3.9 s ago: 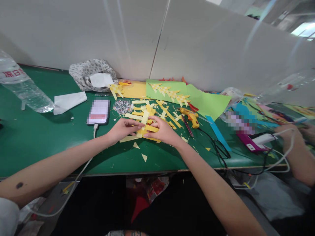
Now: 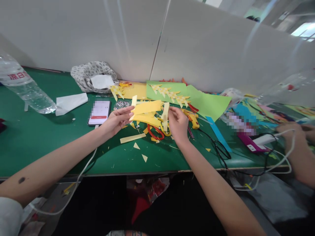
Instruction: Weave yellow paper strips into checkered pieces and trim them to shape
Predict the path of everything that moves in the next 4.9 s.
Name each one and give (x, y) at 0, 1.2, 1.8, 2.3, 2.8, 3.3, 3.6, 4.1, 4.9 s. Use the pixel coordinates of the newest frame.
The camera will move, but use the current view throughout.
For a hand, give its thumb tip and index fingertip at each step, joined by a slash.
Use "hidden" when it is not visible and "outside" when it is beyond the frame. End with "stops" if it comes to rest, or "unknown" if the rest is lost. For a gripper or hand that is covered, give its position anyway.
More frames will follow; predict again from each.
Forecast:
woven yellow paper piece: (145, 111) (141, 143) (137, 143) (136, 144) (136, 143) (136, 143) (136, 143) (136, 143) (132, 145)
long pale yellow paper strip: (166, 116) (166, 106) (166, 106) (165, 107) (169, 107) (161, 119) (150, 124) (148, 126) (140, 127)
left hand: (132, 114)/(132, 107) (133, 140)/(138, 137) (126, 143)/(129, 141) (130, 152)/(134, 146) (137, 167)/(138, 147) (135, 163)/(137, 145) (122, 151)/(122, 149) (128, 151)/(129, 138) (128, 149)/(128, 139)
right hand: (168, 109)/(166, 108) (157, 125)/(158, 106) (159, 126)/(158, 108) (159, 126)/(158, 108) (162, 119)/(162, 110) (157, 131)/(153, 125) (143, 142)/(143, 127) (140, 148)/(140, 127) (135, 142)/(132, 128)

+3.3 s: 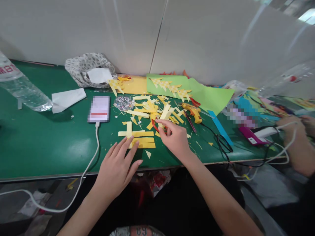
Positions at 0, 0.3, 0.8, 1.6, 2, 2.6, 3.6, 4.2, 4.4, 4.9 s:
woven yellow paper piece: (139, 139) (139, 139) (139, 139) (135, 142) (136, 144) (135, 144) (134, 144) (134, 144) (137, 145) (134, 143)
long pale yellow paper strip: (164, 114) (153, 120) (151, 122) (143, 123) (141, 124) (140, 125) (139, 129) (141, 128) (152, 126) (140, 127)
left hand: (139, 160)/(140, 142) (125, 148)/(125, 146) (132, 148)/(132, 135) (131, 146)/(131, 135) (129, 146)/(132, 141) (132, 149)/(133, 138) (129, 148)/(131, 138) (130, 147)/(131, 139) stops
right hand: (161, 127)/(156, 121) (146, 139)/(146, 123) (143, 145)/(143, 123) (138, 138)/(135, 124) (140, 139)/(133, 126) (139, 139)/(132, 125) (139, 146)/(130, 133) (140, 146)/(131, 132) (143, 144)/(138, 131) (139, 143)/(130, 129)

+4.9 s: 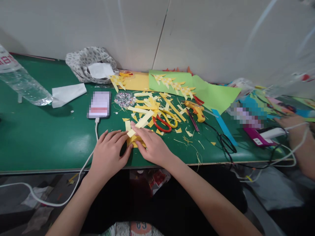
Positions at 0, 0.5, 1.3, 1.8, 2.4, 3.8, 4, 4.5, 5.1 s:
woven yellow paper piece: (134, 140) (133, 141) (135, 140) (134, 141) (138, 141) stops
long pale yellow paper strip: (141, 123) (139, 124) (141, 122) (141, 124) (147, 120) (178, 124) stops
left hand: (130, 144)/(130, 137) (130, 144)/(129, 136) (130, 144)/(129, 136) (129, 144)/(129, 137) (129, 144)/(132, 142) (129, 144)/(131, 145) (130, 145)/(133, 144) stops
right hand: (139, 141)/(130, 125) (139, 140)/(129, 125) (140, 141)/(131, 122) (141, 142)/(130, 125) (147, 139)/(139, 122) (150, 131)/(151, 134) (151, 134)/(155, 134) (151, 140)/(154, 137) (149, 140)/(150, 133)

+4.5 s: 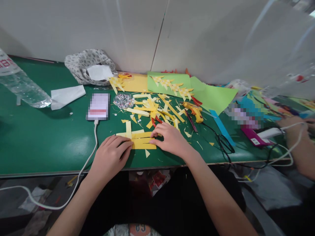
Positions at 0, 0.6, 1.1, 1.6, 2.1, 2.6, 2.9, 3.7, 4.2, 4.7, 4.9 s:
woven yellow paper piece: (139, 140) (139, 140) (139, 141) (140, 141) (139, 141) (138, 141) (132, 140) (135, 141) (132, 140) (137, 140) (139, 140)
left hand: (130, 146)/(133, 144) (130, 146)/(133, 144) (130, 147)/(134, 144) (130, 147)/(133, 144) (129, 146)/(133, 144) (129, 146)/(129, 147) (129, 146)/(128, 148) (128, 146)/(127, 150) (128, 146)/(126, 150) (129, 146)/(131, 144) (129, 146)/(132, 146)
right hand: (150, 141)/(153, 139) (148, 141)/(149, 134) (148, 136)/(150, 135) (150, 148)/(157, 143) (149, 149)/(156, 146) (146, 141)/(148, 142) (137, 144)/(130, 142) (141, 136)/(136, 135) (134, 142)/(131, 142) (142, 141)/(145, 142) (150, 147)/(155, 143)

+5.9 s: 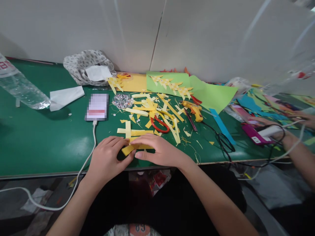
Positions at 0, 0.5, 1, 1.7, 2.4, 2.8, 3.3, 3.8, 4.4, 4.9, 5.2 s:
woven yellow paper piece: (135, 141) (139, 140) (138, 140) (137, 140) (131, 138) (131, 139) (130, 138) (127, 139) (137, 138) stops
long pale yellow paper strip: (176, 130) (176, 130) (176, 130) (176, 130) (176, 130) (176, 130) (176, 130) (176, 130) (170, 122) (165, 116) (161, 138)
left hand: (132, 150)/(130, 144) (129, 147)/(130, 144) (127, 145)/(129, 141) (133, 149)/(128, 141) (130, 147)/(126, 142) (130, 148)/(126, 143) (128, 146)/(125, 144) (127, 144)/(123, 139) (126, 143)/(129, 138) stops
right hand: (135, 156)/(129, 144) (158, 127)/(160, 125) (161, 124)/(162, 123) (143, 135)/(144, 134) (134, 147)/(126, 132) (130, 156)/(126, 129) (137, 142)/(128, 123) (133, 144)/(126, 128) (158, 125)/(157, 117) (166, 120)/(169, 122) (157, 133)/(151, 125)

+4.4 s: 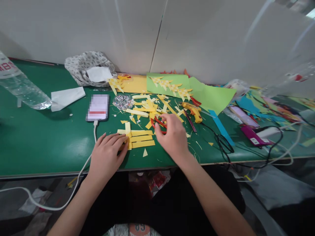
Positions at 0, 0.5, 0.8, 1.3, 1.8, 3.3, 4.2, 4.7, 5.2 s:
long pale yellow paper strip: (168, 122) (166, 117) (162, 139) (137, 155) (133, 155) (136, 161) stops
right hand: (159, 125)/(158, 118) (167, 121)/(169, 123) (157, 134)/(152, 126) (138, 143)/(133, 135) (135, 144)/(131, 131) (136, 148)/(133, 131) (139, 146)/(137, 123) (145, 137)/(135, 132) (139, 140)/(134, 140)

